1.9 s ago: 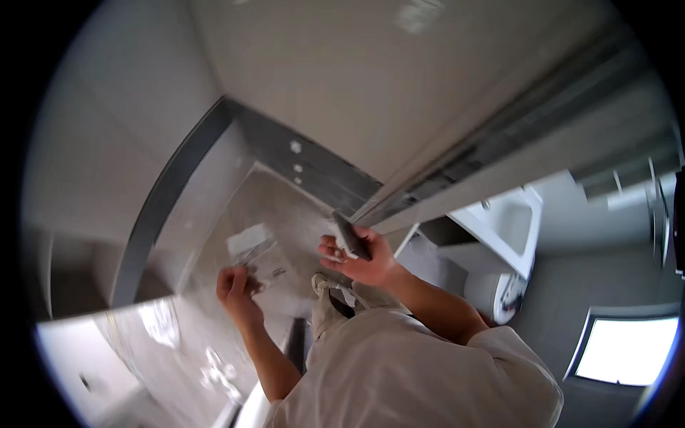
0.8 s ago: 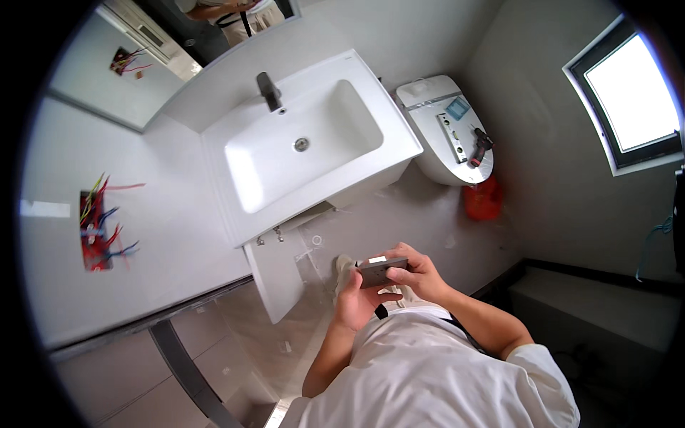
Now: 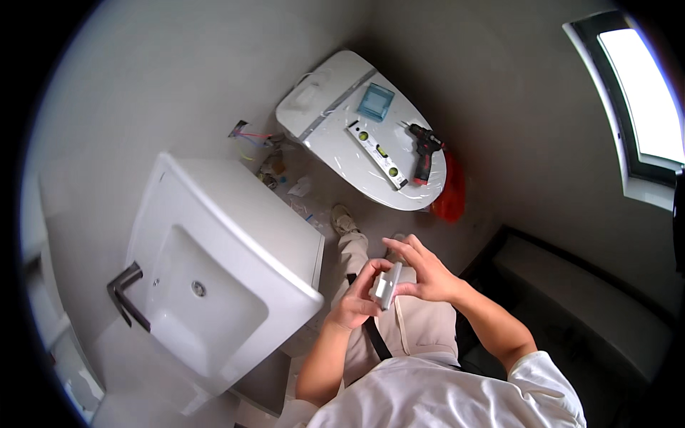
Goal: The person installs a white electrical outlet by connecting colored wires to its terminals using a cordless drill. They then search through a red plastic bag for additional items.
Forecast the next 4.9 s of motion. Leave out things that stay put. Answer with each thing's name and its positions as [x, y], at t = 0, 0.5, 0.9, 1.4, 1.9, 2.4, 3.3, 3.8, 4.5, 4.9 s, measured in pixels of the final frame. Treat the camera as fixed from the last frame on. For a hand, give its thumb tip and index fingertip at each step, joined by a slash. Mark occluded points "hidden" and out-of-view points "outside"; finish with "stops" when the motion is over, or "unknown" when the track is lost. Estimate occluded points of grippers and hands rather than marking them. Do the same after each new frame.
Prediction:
white electrical outlet body: [383, 286] [383, 202] [379, 191] [381, 205] [383, 208] [369, 181] [378, 185] [370, 180] [314, 138] [319, 135]
gray outlet faceplate: [394, 286] hidden hidden hidden [383, 196] [387, 155] [390, 138] stops
black and red cordless drill: [425, 148] [425, 148] [425, 148] [425, 148] [425, 148] [425, 148] [434, 135] [438, 139] [409, 161] [403, 169]
left hand: [378, 312]/[390, 266] [395, 215]/[370, 190] [393, 199]/[371, 178] [389, 208]/[376, 199] [397, 216]/[376, 192] [355, 191]/[363, 168] [385, 193]/[371, 184] [369, 183]/[368, 181] [321, 149]/[309, 139] [330, 146]/[301, 124]
right hand: [391, 298]/[387, 244] [412, 171]/[409, 155] [389, 183]/[387, 192] [392, 197]/[383, 200] [393, 203]/[387, 199] [393, 164]/[393, 154] [426, 151]/[441, 138] [430, 154]/[437, 143] [401, 180]/[392, 151] [375, 180]/[374, 162]

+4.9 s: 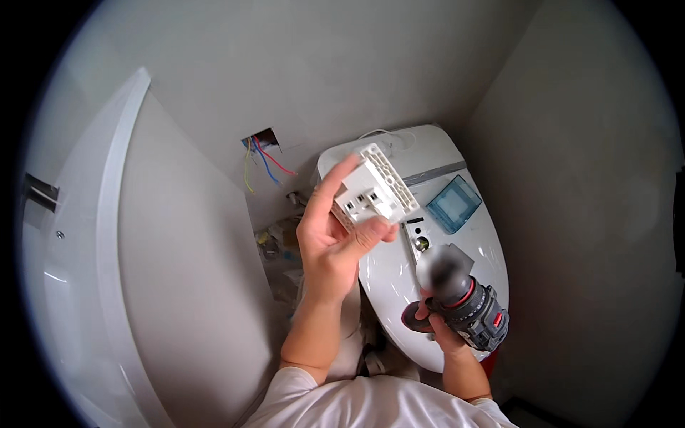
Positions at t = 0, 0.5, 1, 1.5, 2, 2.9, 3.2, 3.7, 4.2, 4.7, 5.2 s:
white electrical outlet body: [372, 190] [413, 250] [441, 280] [446, 289] [451, 299] [455, 293] [456, 285] [444, 287] [443, 285] [446, 283] [446, 281]
black and red cordless drill: [468, 310] [466, 329] [470, 334] [470, 340] [476, 344] [480, 345] [470, 337] [475, 344] stops
left hand: [386, 219]/[349, 158] [427, 288]/[391, 215] [447, 312]/[426, 250] unknown
right hand: [419, 315]/[429, 286] [420, 335]/[425, 317] [424, 350]/[428, 336] [428, 358]/[426, 328] [427, 356]/[431, 345] [434, 355]/[442, 337] [424, 356]/[424, 328] [432, 364]/[435, 341] stops

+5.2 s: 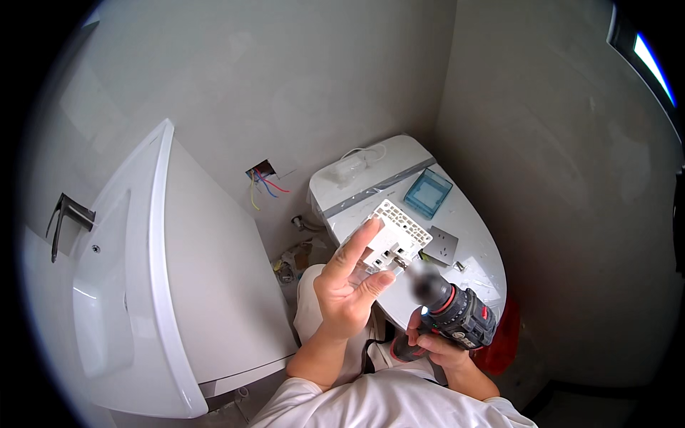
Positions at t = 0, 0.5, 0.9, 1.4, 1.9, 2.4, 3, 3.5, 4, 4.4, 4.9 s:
white electrical outlet body: [393, 238] [394, 239] [392, 237] [394, 241] [392, 244] [393, 243] [393, 243] [391, 234] [288, 154] [301, 207] [321, 205]
black and red cordless drill: [458, 316] [459, 316] [455, 318] [452, 321] [453, 322] [455, 324] [455, 326] [455, 318] [427, 259] [355, 256] [346, 237]
left hand: [390, 274]/[364, 221] [388, 276]/[369, 223] [386, 273]/[365, 223] [390, 278]/[369, 229] [385, 281]/[365, 232] [385, 282]/[364, 232] [384, 280]/[366, 232] [384, 269]/[368, 222] [284, 162]/[272, 142] [292, 214]/[299, 190] [310, 211]/[319, 192]
right hand: [417, 344]/[416, 317] [420, 346]/[421, 310] [415, 344]/[415, 314] [408, 344]/[410, 329] [409, 351]/[407, 321] [410, 353]/[411, 329] [412, 353]/[411, 329] [413, 345]/[411, 321] [415, 275]/[405, 254] [358, 276]/[366, 231] [333, 225]/[362, 190]

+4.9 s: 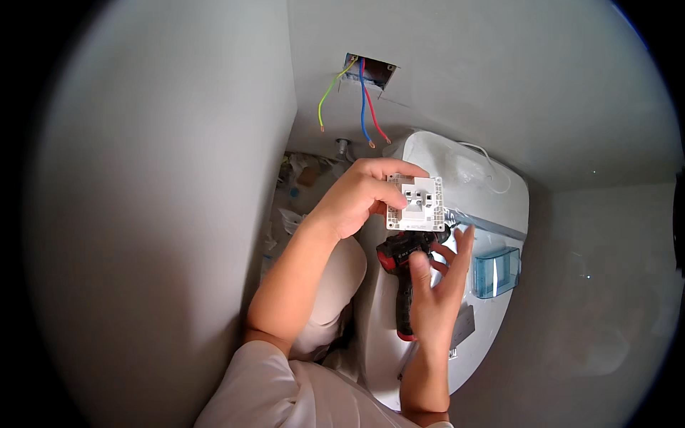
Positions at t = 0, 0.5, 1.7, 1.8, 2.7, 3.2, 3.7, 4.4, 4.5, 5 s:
white electrical outlet body: [415, 203] [411, 179] [394, 160] [393, 161] [386, 150] [388, 154] [386, 154] [384, 158] stops
black and red cordless drill: [407, 259] [403, 265] [403, 265] [403, 265] [411, 259] [467, 262] [448, 220] [442, 206] stops
red wire: [374, 116] [374, 116] [364, 92] [362, 93] [366, 88] [367, 89] [366, 95] [373, 120] stops
left hand: [399, 201]/[423, 179] [349, 120]/[366, 123] [382, 138]/[383, 136] [382, 139]/[382, 135] [375, 133]/[387, 135] [373, 132]/[381, 135] [371, 137]/[379, 140] [376, 138]/[382, 144] [378, 138]/[384, 145] [379, 143]/[382, 145]
right hand: [414, 253]/[469, 231] [430, 189]/[430, 174] [411, 168]/[416, 150] [410, 168]/[415, 150] [390, 301]/[444, 261] [434, 303]/[452, 252] [426, 264]/[430, 219] [431, 249]/[431, 209] stops

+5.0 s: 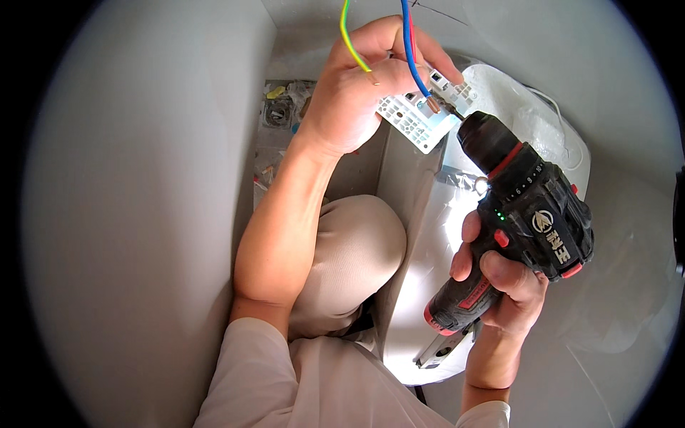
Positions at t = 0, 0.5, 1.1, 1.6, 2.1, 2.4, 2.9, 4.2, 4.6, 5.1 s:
white electrical outlet body: [426, 107] [425, 106] [419, 106] [405, 97] [411, 77] [403, 82] [425, 88] [425, 97] [426, 106] [422, 106]
black and red cordless drill: [524, 214] [527, 205] [512, 204] [489, 272] [438, 265] [446, 265] [441, 286] [447, 264] [529, 312] [526, 239]
red wire: [413, 34] [410, 34] outside outside outside stops
yellow-green wire: [347, 41] [347, 41] [347, 41] [347, 41] [347, 41] [340, 8] outside [387, 2] [391, 8] [387, 13]
left hand: [414, 77]/[419, 80] [416, 86]/[416, 79] [408, 89]/[407, 80] [378, 87]/[396, 70] [261, 33]/[365, 16] [319, 23]/[375, 25] [394, 47]/[409, 39] [405, 66]/[420, 67] [409, 77]/[423, 68] [406, 71]/[416, 69]
right hand: [488, 268]/[491, 196] [487, 256]/[489, 194] [473, 257]/[472, 201] [439, 310]/[462, 258] [418, 299]/[486, 260] [433, 294]/[510, 256] [438, 116]/[451, 85] [414, 288]/[491, 255] [477, 339]/[497, 257] [485, 286]/[485, 205]

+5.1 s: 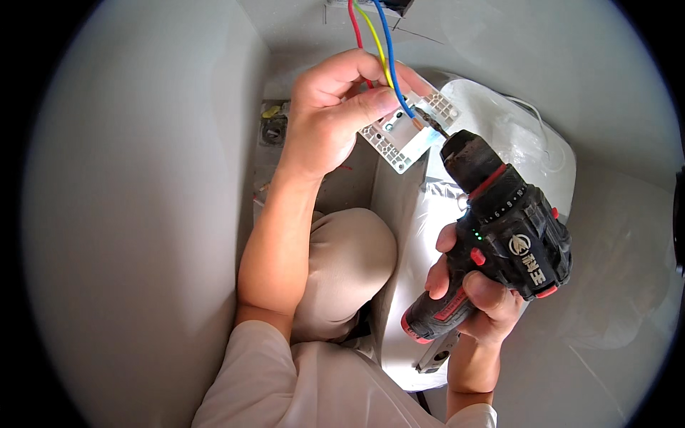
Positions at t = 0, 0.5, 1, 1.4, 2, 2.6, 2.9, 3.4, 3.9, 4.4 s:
white electrical outlet body: [409, 124] [411, 125] [411, 125] [410, 124] [410, 127] [405, 135] [398, 118] [398, 122] [403, 129] [425, 110]
black and red cordless drill: [506, 238] [508, 236] [507, 238] [509, 225] [506, 222] [488, 241] [494, 294] [429, 277] [436, 296] [436, 296]
yellow-green wire: [377, 41] [380, 43] [389, 39] [389, 38] [385, 36] [394, 43] [361, 34] [368, 35] [393, 37] [393, 37]
blue wire: [391, 59] [391, 59] [391, 59] [391, 59] [391, 59] [391, 59] [391, 59] [391, 59] [374, 33] [332, 35]
left hand: [394, 94]/[403, 90] [394, 92]/[401, 91] [400, 95]/[408, 93] [397, 96]/[409, 95] [402, 97]/[411, 92] [399, 105]/[408, 97] [377, 94]/[395, 94] [375, 68]/[395, 70] [400, 104]/[389, 92] [355, 89]/[349, 80]
right hand: [473, 284]/[471, 212] [474, 284]/[470, 211] [466, 280]/[469, 217] [471, 273]/[467, 214] [461, 268]/[459, 225] [430, 273]/[434, 239] [438, 325]/[450, 271] [411, 308]/[475, 272] [445, 242]/[484, 176] [438, 116]/[448, 87]

